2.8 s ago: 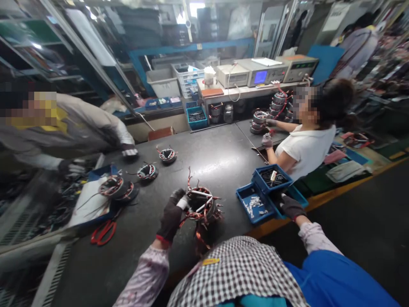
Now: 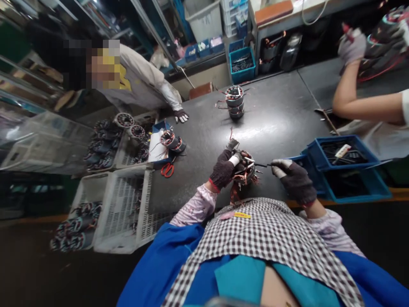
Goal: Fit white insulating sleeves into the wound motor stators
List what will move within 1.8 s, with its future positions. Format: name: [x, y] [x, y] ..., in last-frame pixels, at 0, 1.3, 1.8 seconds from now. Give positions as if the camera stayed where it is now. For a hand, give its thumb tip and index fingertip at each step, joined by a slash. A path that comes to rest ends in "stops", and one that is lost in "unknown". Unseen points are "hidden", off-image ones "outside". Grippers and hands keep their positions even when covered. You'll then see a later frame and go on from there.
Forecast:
thin black sleeve: [263, 165] hidden [254, 157]
left hand: [245, 156]/[239, 142] [254, 161]/[251, 154] [256, 161]/[248, 146]

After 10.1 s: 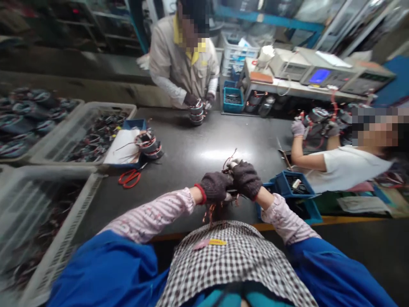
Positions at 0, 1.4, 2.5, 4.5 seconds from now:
wound motor stator: [229, 183] [230, 190] [236, 188] [185, 185]
left hand: [230, 196]/[233, 191] [227, 193]/[229, 189] [234, 190]/[234, 183] [199, 190]/[196, 186]

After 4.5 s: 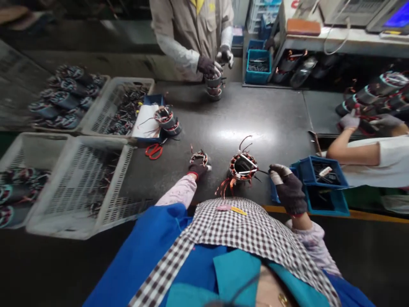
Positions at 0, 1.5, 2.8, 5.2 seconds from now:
left hand: [212, 167]/[209, 163] [238, 176]/[239, 164] [249, 157]/[249, 160] [249, 179]/[246, 174]
right hand: [270, 170]/[267, 163] [236, 157]/[235, 157] [243, 163]/[242, 162] [262, 174]/[260, 173]

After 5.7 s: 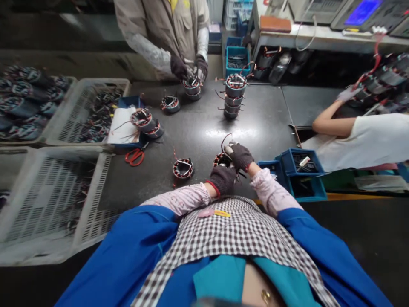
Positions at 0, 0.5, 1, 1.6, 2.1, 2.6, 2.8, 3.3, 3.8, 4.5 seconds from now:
wound motor stator: [225, 164] [221, 155] [190, 152] stops
left hand: [235, 178]/[232, 170] [228, 171]/[229, 164] [196, 148]/[196, 143] [227, 178]/[224, 169] [215, 173]/[221, 169] [216, 174]/[219, 172] [215, 174]/[218, 174] [215, 170]/[216, 165] [230, 164]/[227, 169] [220, 177]/[218, 178]

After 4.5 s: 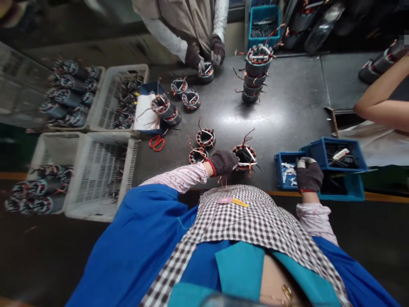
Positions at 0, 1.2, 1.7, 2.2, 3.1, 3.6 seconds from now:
left hand: [236, 163]/[234, 165] [250, 161]/[251, 154] [243, 170]/[246, 159] [251, 167]/[249, 161] unknown
right hand: [299, 160]/[299, 158] [279, 159]/[283, 153] [297, 169]/[300, 167] [254, 166]/[255, 169] [263, 155]/[260, 155] [267, 163]/[264, 160]

